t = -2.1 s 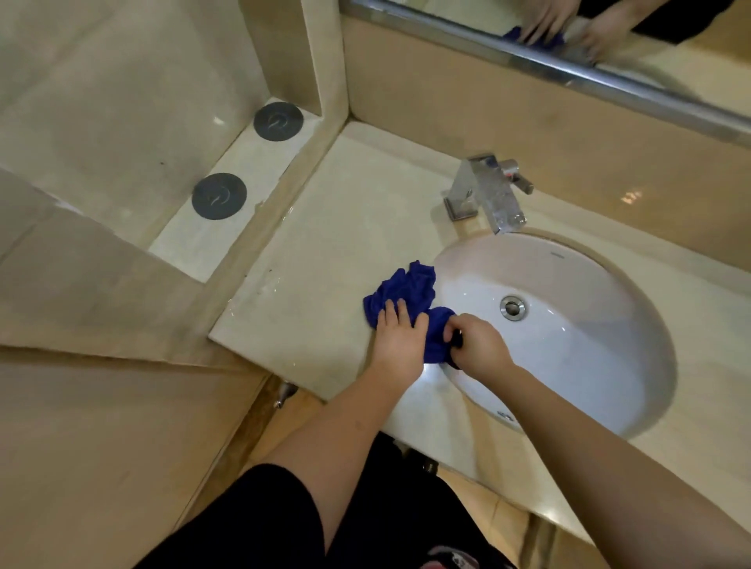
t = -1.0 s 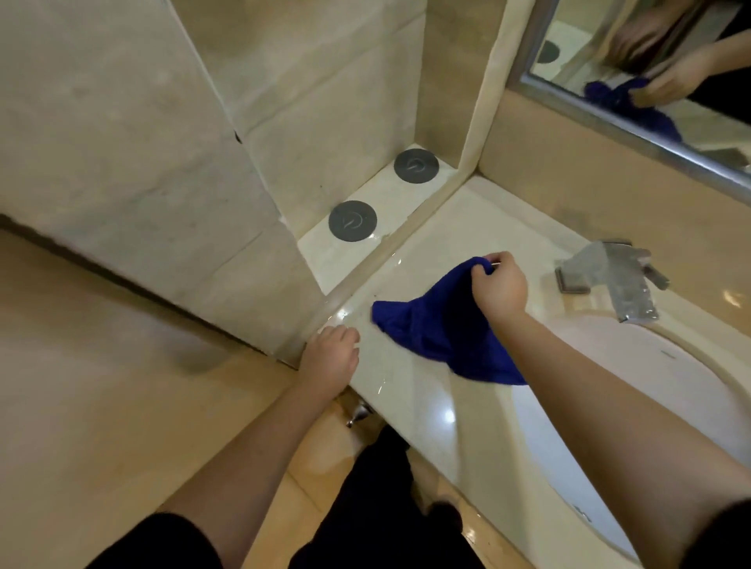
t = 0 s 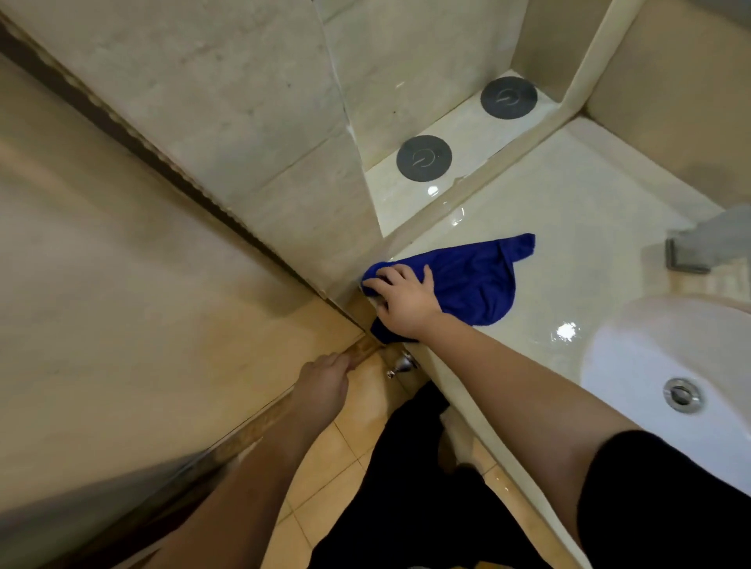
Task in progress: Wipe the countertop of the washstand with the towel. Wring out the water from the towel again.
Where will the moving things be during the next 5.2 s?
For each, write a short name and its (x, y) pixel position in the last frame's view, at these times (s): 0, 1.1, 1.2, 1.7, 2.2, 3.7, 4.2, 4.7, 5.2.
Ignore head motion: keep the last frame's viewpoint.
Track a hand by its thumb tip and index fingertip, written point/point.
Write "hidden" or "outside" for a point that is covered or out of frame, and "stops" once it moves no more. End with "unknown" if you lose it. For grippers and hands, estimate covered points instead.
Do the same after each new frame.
blue towel: (458, 283) (603, 421) (619, 447) outside outside outside outside outside outside
left hand: (336, 374)/(351, 367) (467, 395)/(474, 392) (477, 394)/(483, 391) (551, 441)/(556, 430) outside unknown
right hand: (378, 300)/(366, 279) (539, 484)/(547, 478) (556, 499)/(563, 493) (678, 518)/(687, 513) outside outside outside outside outside

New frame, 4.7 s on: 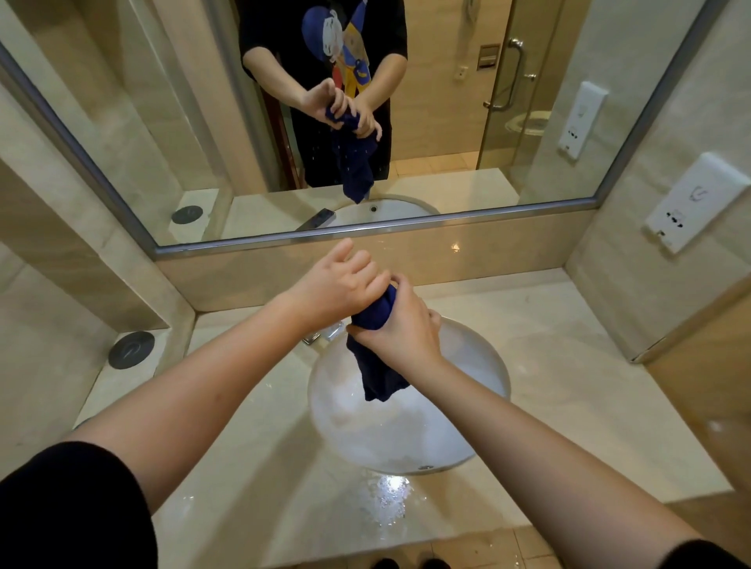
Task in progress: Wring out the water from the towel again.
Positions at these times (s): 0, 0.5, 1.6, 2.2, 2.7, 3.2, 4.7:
blue towel: (375, 346) (413, 325) (398, 362) (417, 343) (417, 346) (415, 356) (389, 363)
left hand: (357, 264)/(356, 276) (373, 299)/(369, 302) (356, 311)/(371, 301) (365, 326)/(369, 327) (364, 345)/(366, 346) (372, 359)/(373, 321) (394, 286)/(399, 275)
right hand: (348, 325)/(386, 280) (392, 321)/(394, 308) (367, 351)/(372, 324) (387, 331)/(388, 322) (394, 376)/(398, 353) (385, 346)/(396, 314) (407, 264)/(379, 285)

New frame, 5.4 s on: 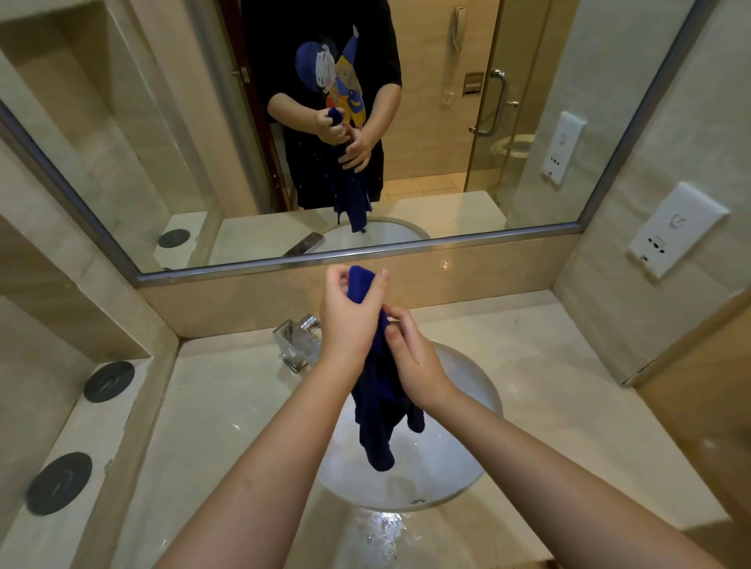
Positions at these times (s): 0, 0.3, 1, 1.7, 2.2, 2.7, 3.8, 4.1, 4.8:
blue towel: (379, 375) (361, 374) (365, 401) (357, 383) (364, 375) (378, 378) (378, 393) (387, 382) (379, 388)
left hand: (385, 270)/(367, 279) (379, 287)/(390, 278) (372, 303)/(357, 334) (357, 286)/(344, 318) (309, 289)/(297, 327) (344, 312)/(354, 349) (342, 317)/(345, 350) (372, 308)/(388, 326) (343, 312)/(334, 350)
right hand: (383, 324)/(374, 310) (345, 359)/(359, 335) (354, 366)/(357, 362) (367, 369)/(375, 349) (390, 366)/(400, 353) (367, 294)/(382, 296) (400, 308)/(406, 345) (388, 292)/(400, 323) (401, 358)/(416, 359)

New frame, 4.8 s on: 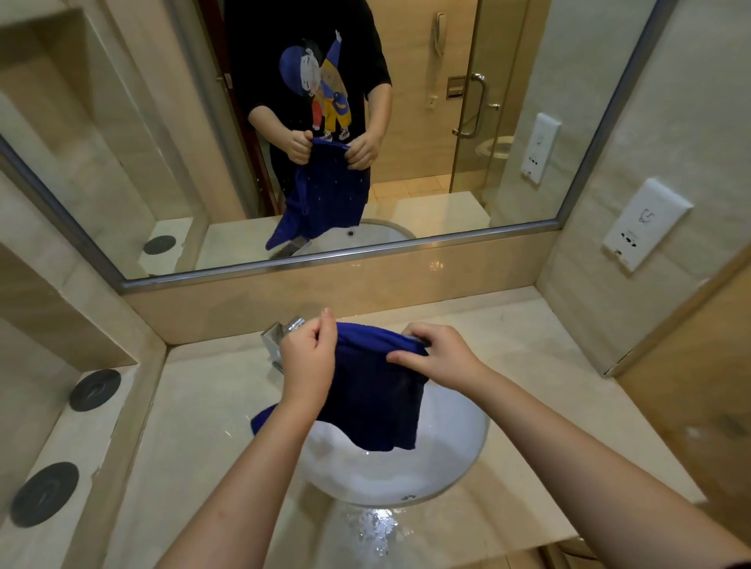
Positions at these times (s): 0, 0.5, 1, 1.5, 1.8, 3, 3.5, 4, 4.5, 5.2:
blue towel: (364, 384) (404, 389) (369, 400) (368, 402) (370, 395) (358, 366) (377, 343) (377, 368) (364, 401) (368, 392)
left hand: (327, 311)/(318, 348) (370, 335)/(392, 335) (354, 348)/(366, 388) (360, 349)/(361, 391) (368, 344)/(364, 385) (309, 326)/(297, 296) (356, 294)/(397, 298) (354, 322)/(372, 337) (369, 343)/(372, 381) (346, 336)/(355, 374)
right hand: (385, 354)/(400, 354) (347, 293)/(365, 297) (369, 309)/(387, 345) (391, 321)/(398, 347) (393, 316)/(401, 340) (361, 347)/(381, 336) (367, 283)/(379, 294) (379, 314)/(386, 294) (395, 319)/(392, 342) (368, 320)/(367, 333)

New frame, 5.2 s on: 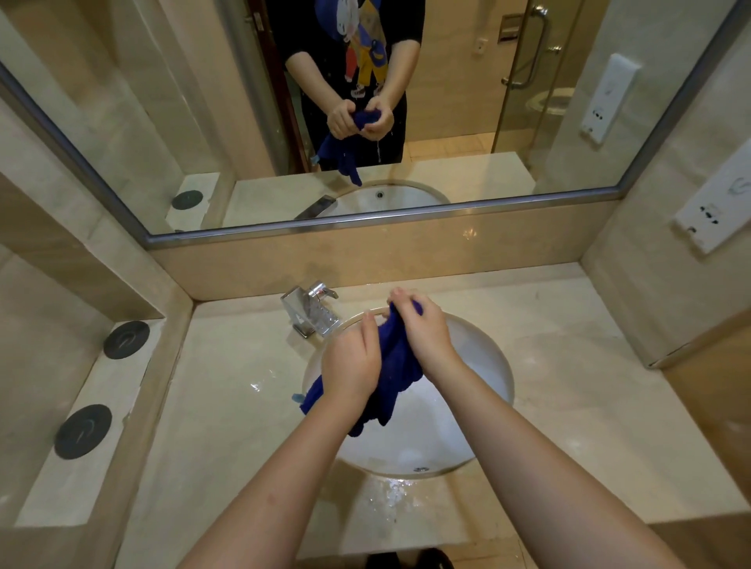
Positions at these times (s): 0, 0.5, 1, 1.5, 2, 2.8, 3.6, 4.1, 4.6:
blue towel: (385, 370) (353, 318) (386, 321) (404, 345) (388, 371) (383, 362) (364, 341) (368, 340) (392, 376)
left hand: (365, 309)/(372, 350) (297, 283)/(313, 314) (348, 255)/(391, 262) (360, 302)/(398, 322) (378, 322)/(374, 364) (360, 314)/(352, 358) (312, 272)/(354, 290) (322, 301)/(330, 301) (368, 295)/(385, 324)
right hand: (389, 293)/(387, 307) (395, 295)/(402, 293) (373, 253)/(377, 262) (429, 254)/(438, 265) (418, 284)/(425, 325) (411, 297)/(411, 316) (379, 386)/(387, 314) (403, 327)/(398, 314) (394, 297)/(387, 278)

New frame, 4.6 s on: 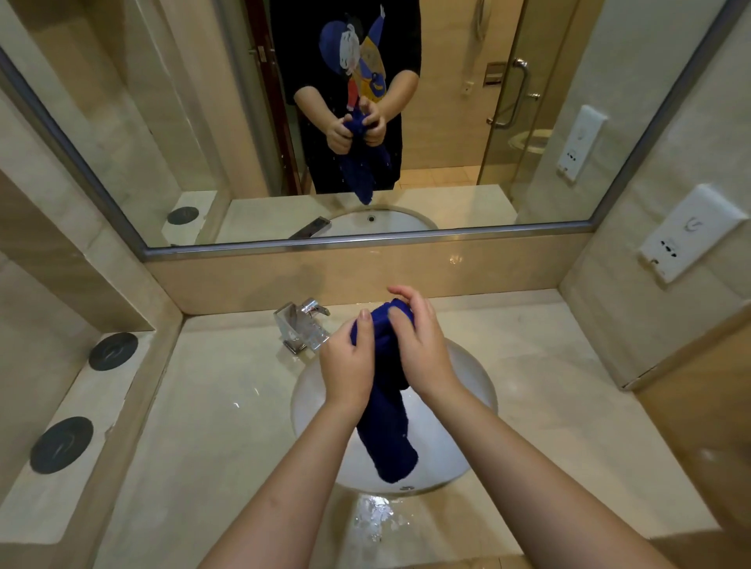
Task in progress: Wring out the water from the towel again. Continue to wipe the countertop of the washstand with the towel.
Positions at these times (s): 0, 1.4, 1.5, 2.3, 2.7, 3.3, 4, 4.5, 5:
blue towel: (384, 387) (363, 357) (367, 353) (387, 368) (388, 418) (380, 404) (349, 379) (291, 383) (194, 476)
left hand: (364, 309)/(378, 338) (321, 306)/(322, 342) (324, 310)/(327, 350) (375, 311)/(366, 331) (376, 302)/(382, 344) (354, 311)/(370, 344) (255, 303)/(273, 337) (192, 303)/(195, 345) (165, 416)/(162, 428)
right hand: (388, 312)/(381, 295) (403, 345)/(409, 342) (400, 331)/(401, 323) (402, 300)/(416, 298) (393, 292)/(383, 340) (401, 307)/(395, 344) (399, 338)/(397, 344) (344, 313)/(352, 320) (210, 409)/(216, 412)

